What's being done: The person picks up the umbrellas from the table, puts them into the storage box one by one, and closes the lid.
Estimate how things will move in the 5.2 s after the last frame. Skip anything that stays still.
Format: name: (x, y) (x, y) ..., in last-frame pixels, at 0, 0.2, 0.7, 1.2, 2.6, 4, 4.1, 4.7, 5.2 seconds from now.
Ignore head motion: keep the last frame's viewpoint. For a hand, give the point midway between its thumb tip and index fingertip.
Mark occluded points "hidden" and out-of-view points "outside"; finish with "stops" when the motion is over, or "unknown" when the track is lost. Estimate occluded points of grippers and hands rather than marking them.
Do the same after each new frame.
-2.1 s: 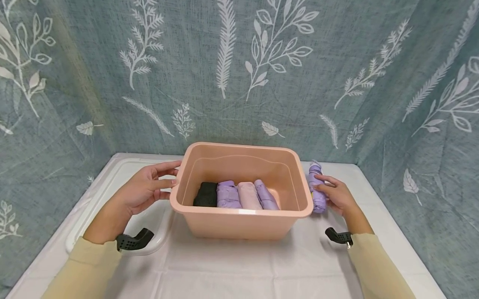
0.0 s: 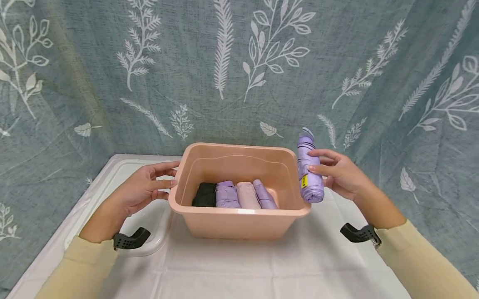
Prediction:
purple folded umbrella with yellow tag: (310, 169) (301, 170) (282, 171) (272, 179) (276, 192) (276, 196) stops
left hand: (173, 172) (174, 172) (173, 172) (173, 172) (174, 171) (157, 176) (153, 180) (142, 197) (133, 197)
right hand: (297, 161) (287, 161) (268, 162) (253, 171) (256, 185) (263, 180) (264, 179) (276, 176) (284, 186)

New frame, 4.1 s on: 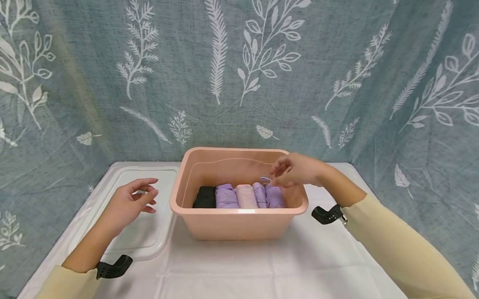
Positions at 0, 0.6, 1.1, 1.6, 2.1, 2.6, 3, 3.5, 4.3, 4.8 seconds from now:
left hand: (153, 184) (143, 201) (134, 201) (132, 198) (134, 195) (134, 195) (135, 196) stops
right hand: (262, 179) (273, 175) (280, 185) (285, 200) (284, 211) stops

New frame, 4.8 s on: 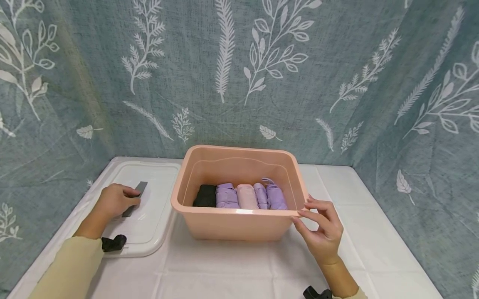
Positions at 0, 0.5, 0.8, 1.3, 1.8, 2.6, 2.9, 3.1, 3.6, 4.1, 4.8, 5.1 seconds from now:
white box lid with gray handle: (135, 198) (133, 191) (133, 186) (133, 173) (135, 158) (154, 142) (173, 138) (185, 138) (212, 148) (228, 158) (238, 166) (241, 167)
left hand: (135, 196) (134, 188) (134, 182) (135, 170) (136, 154) (155, 139) (172, 136) (184, 138) (208, 149) (224, 161) (233, 170) (236, 171)

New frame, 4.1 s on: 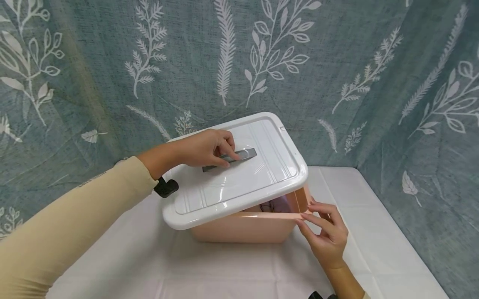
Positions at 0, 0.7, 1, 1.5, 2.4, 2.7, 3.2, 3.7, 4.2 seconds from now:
white box lid with gray handle: (230, 159) (240, 167) (243, 169) (245, 174) stops
left hand: (225, 163) (235, 172) (238, 173) (240, 177) (236, 179) (230, 178) (207, 167) (186, 167) (187, 167)

